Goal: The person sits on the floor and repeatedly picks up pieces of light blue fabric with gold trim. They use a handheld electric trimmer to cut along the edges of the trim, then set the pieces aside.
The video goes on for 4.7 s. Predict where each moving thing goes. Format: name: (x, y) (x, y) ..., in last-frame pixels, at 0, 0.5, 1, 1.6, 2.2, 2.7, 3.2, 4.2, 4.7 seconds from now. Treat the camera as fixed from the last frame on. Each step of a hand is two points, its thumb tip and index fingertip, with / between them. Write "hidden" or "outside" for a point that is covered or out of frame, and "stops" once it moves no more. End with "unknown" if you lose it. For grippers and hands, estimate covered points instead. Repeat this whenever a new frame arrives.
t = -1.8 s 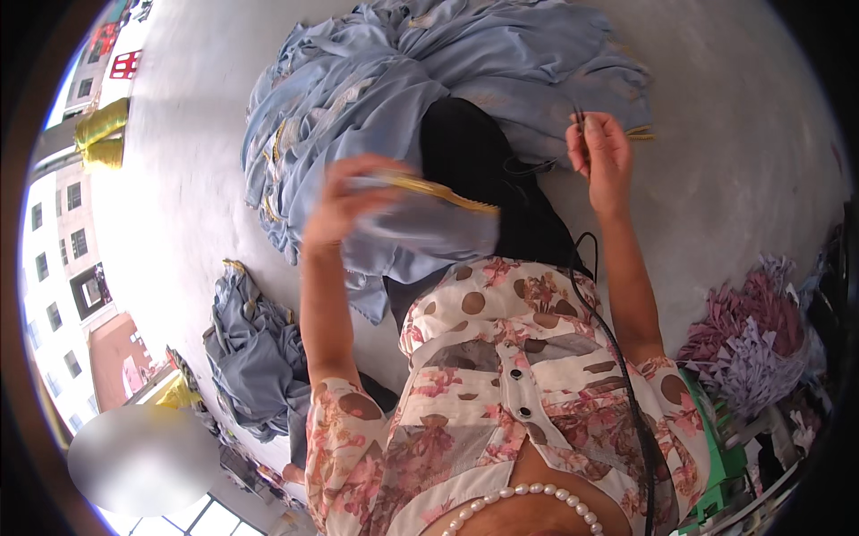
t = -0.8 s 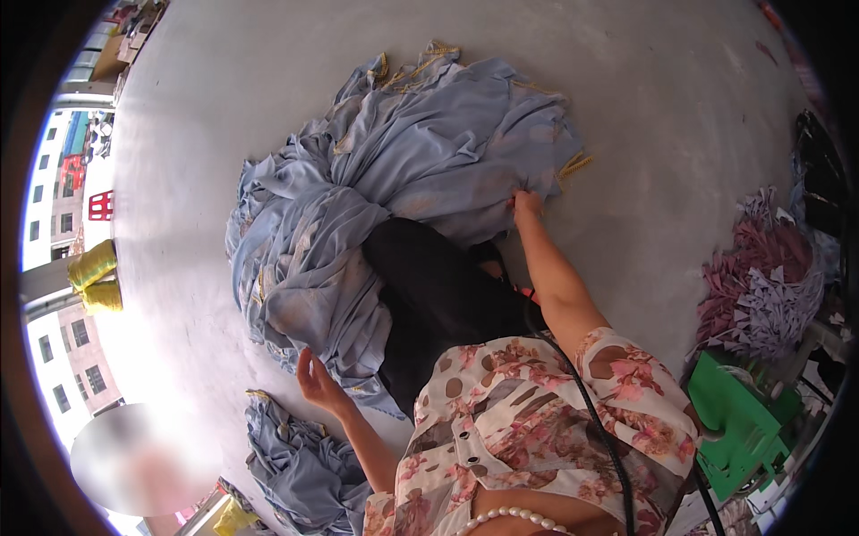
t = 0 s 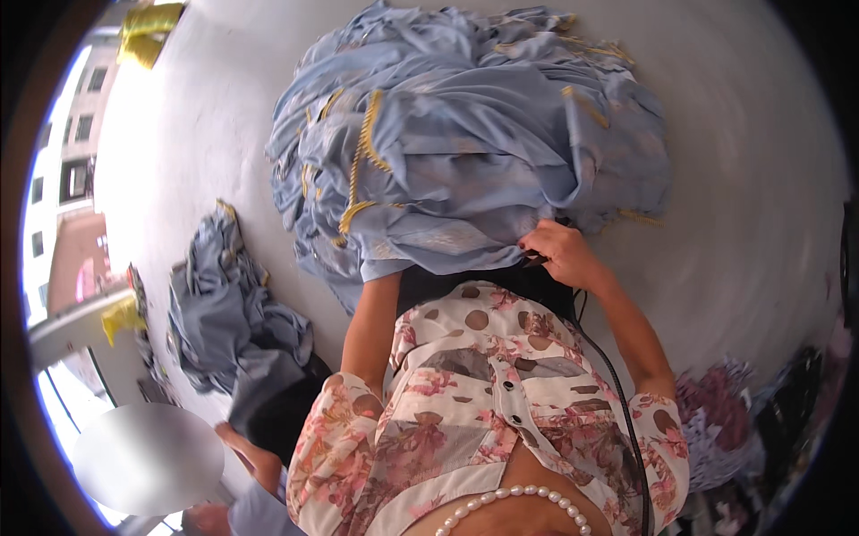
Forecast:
small black thread snips: (534, 257) (496, 199) (457, 220) (441, 220) (565, 165) (505, 196) (531, 228) (553, 240) (522, 260)
light blue garment with gold trim: (463, 174) (417, 195) (413, 189) (413, 189) (429, 185) (441, 172) (444, 176) (461, 183) (459, 179)
left hand: (355, 199)/(382, 178) (417, 276)/(432, 265) (415, 234)/(411, 221) (414, 227)/(429, 221) (403, 231)/(412, 228) (443, 196)/(438, 198) (411, 154)/(430, 154) (448, 207)/(464, 203) (435, 208)/(450, 200)
right hand: (534, 253)/(524, 245) (481, 192)/(476, 185) (450, 226)/(457, 211) (441, 229)/(448, 214) (559, 174)/(559, 162) (489, 200)/(493, 191) (508, 226)/(515, 225) (549, 227)/(541, 214) (519, 249)/(522, 235)

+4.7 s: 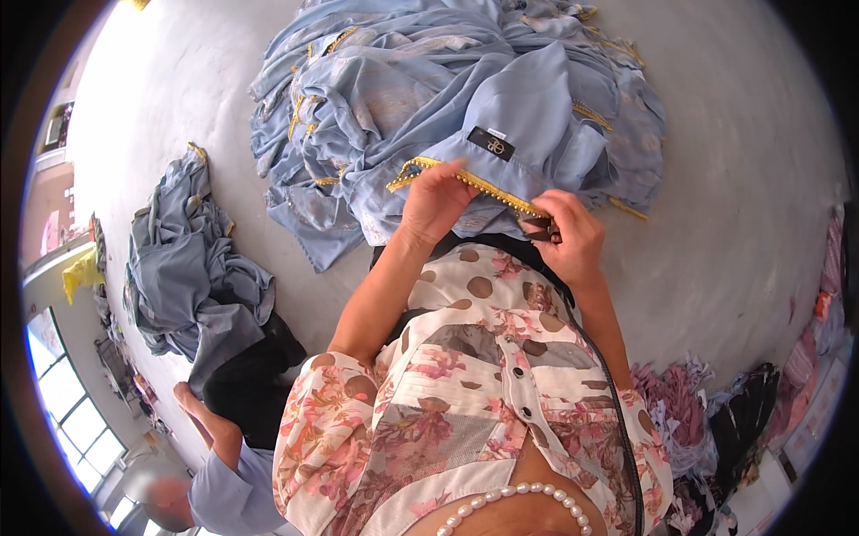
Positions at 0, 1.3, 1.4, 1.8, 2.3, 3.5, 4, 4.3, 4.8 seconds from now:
small black thread snips: (540, 228) (505, 152) (506, 152) (502, 169) (557, 168) (523, 156) (549, 165) (537, 187) (482, 152)
left hand: (450, 161)/(468, 155) (463, 157)/(487, 155) (462, 158)/(486, 156) (450, 151)/(480, 142) (464, 146)/(483, 136) (461, 145)/(479, 135) (452, 140)/(474, 132) (449, 140)/(474, 129) (446, 144)/(490, 140)
right hand: (536, 216)/(544, 201) (506, 166)/(520, 151) (508, 163)/(522, 146) (487, 165)/(490, 146) (546, 173)/(543, 146) (522, 166)/(539, 154) (520, 172)/(542, 152) (502, 181)/(519, 186) (479, 151)/(486, 132)

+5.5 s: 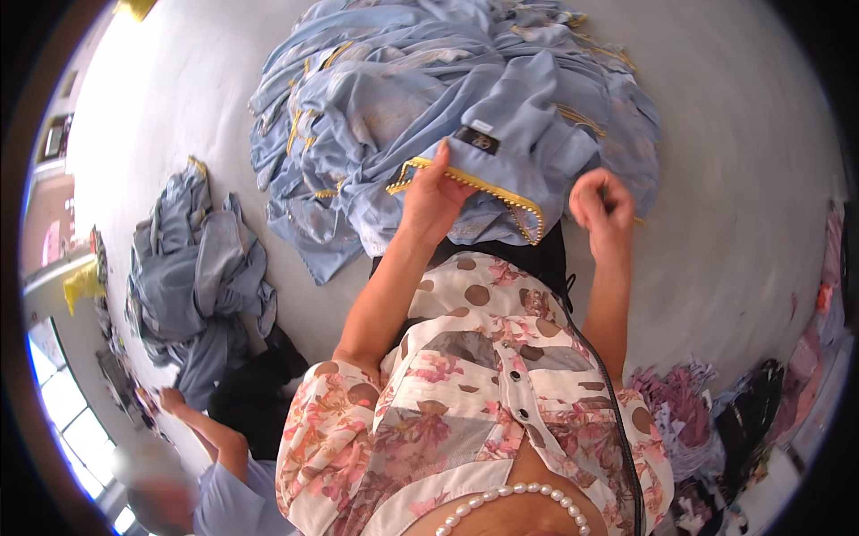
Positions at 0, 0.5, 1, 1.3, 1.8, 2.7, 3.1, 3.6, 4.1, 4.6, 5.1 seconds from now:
small black thread snips: (603, 204) (564, 164) (581, 171) (531, 207) (507, 240) (584, 196) (609, 195) (567, 205) (602, 209) (565, 212) (612, 181)
light blue garment with gold trim: (476, 141) (436, 147) (448, 140) (454, 138) (462, 134) (453, 140) stops
left hand: (440, 150)/(458, 136) (234, 185)/(250, 166) (260, 187)/(251, 184) (484, 154)/(474, 105) (463, 163)/(464, 151) (531, 188)/(532, 179) (541, 202)/(546, 191) (535, 201)/(540, 189) (537, 204)/(542, 192) (532, 212)/(539, 200) (480, 191)/(492, 175)
right hand: (581, 188)/(580, 196) (549, 161)/(558, 148) (565, 159)/(568, 162) (537, 199)/(541, 190) (509, 227)/(510, 218) (553, 194)/(555, 175) (580, 179)/(584, 182) (561, 205)/(568, 204) (585, 193)/(584, 197) (557, 210)/(561, 207) (617, 183)/(609, 183)

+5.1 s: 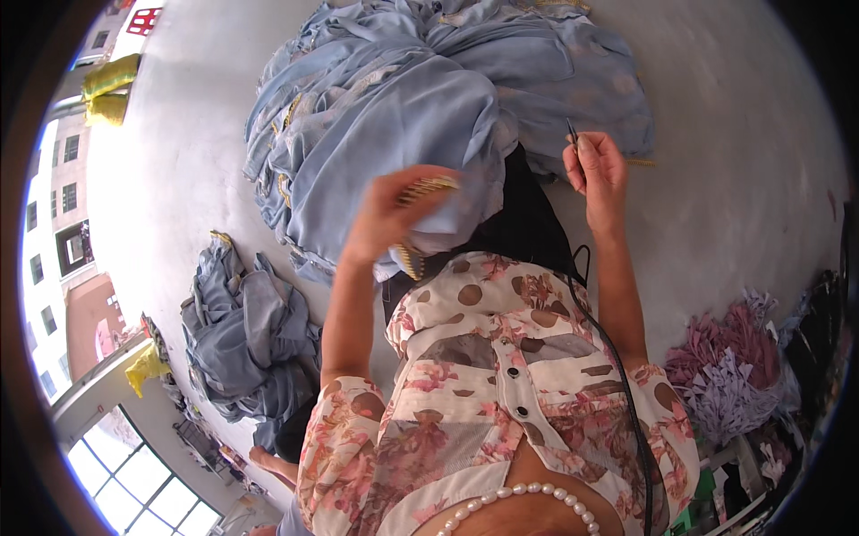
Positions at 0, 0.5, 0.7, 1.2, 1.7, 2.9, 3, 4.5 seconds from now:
small black thread snips: (574, 139) (560, 141) (577, 148) (605, 155) hidden (447, 138) (452, 143) (487, 255)
light blue garment with gold trim: (403, 161) (401, 155) (371, 122) (357, 115) (354, 123) hidden hidden hidden
light blue garment with gold trim: (570, 87) (570, 87) (570, 87) (570, 87) (548, 58) (384, 173) (380, 174) (401, 189)
left hand: (440, 198)/(448, 178) (458, 199)/(473, 154) (355, 141)/(359, 123) (290, 154)/(285, 143) (309, 147)/(301, 133) (326, 214)/(321, 206) (334, 223)/(330, 217) (348, 231)/(340, 233)
right hand: (580, 140)/(573, 142) (552, 132)/(549, 141) (568, 138)/(559, 152) (591, 140)/(589, 150) (552, 42)/(544, 52) (433, 155)/(428, 143) (440, 159)/(432, 148) (483, 248)/(471, 247)

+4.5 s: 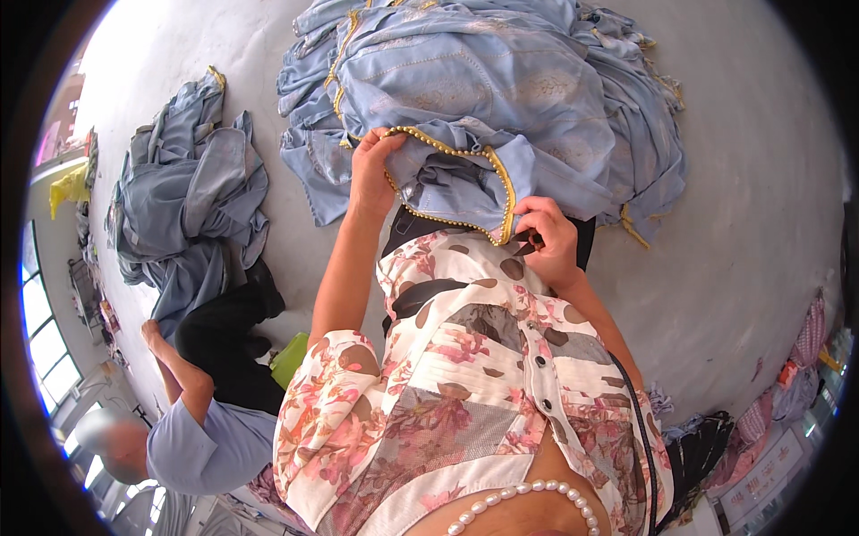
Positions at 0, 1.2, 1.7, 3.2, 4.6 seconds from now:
small black thread snips: (529, 241) (548, 158) (564, 168) (560, 151) (546, 144)
light blue garment with gold trim: (476, 134) (459, 126) (469, 112) (501, 118) (502, 109)
left hand: (399, 138)/(390, 134) (442, 105)/(437, 104) (398, 27)/(389, 28) (524, 153)/(531, 136) (504, 146)/(511, 124)
right hand: (525, 234)/(522, 227) (532, 153)/(530, 142) (553, 157)/(550, 137) (547, 149)/(560, 146) (546, 152)/(557, 147)

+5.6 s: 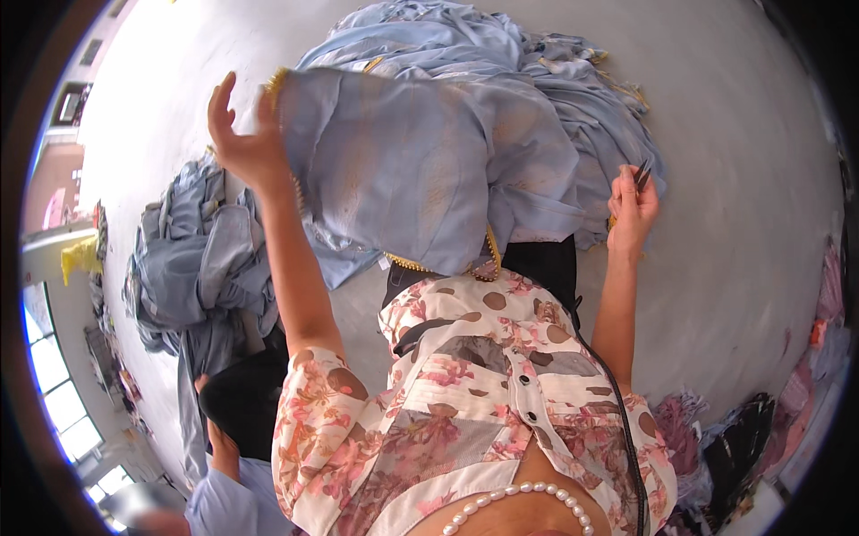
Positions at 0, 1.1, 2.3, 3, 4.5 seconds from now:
small black thread snips: (640, 178) (549, 133) (597, 122) (586, 153) hidden
light blue garment with gold trim: (429, 167) (450, 128) (445, 117) (477, 116) (462, 76)
left hand: (280, 93)/(247, 79) (424, 105)/(418, 94) (377, 67)/(390, 42) (364, 92)/(366, 83) outside
right hand: (621, 170)/(618, 171) (535, 129)/(539, 123) (577, 121)/(576, 124) (572, 151)/(565, 158) (555, 94)/(545, 100)

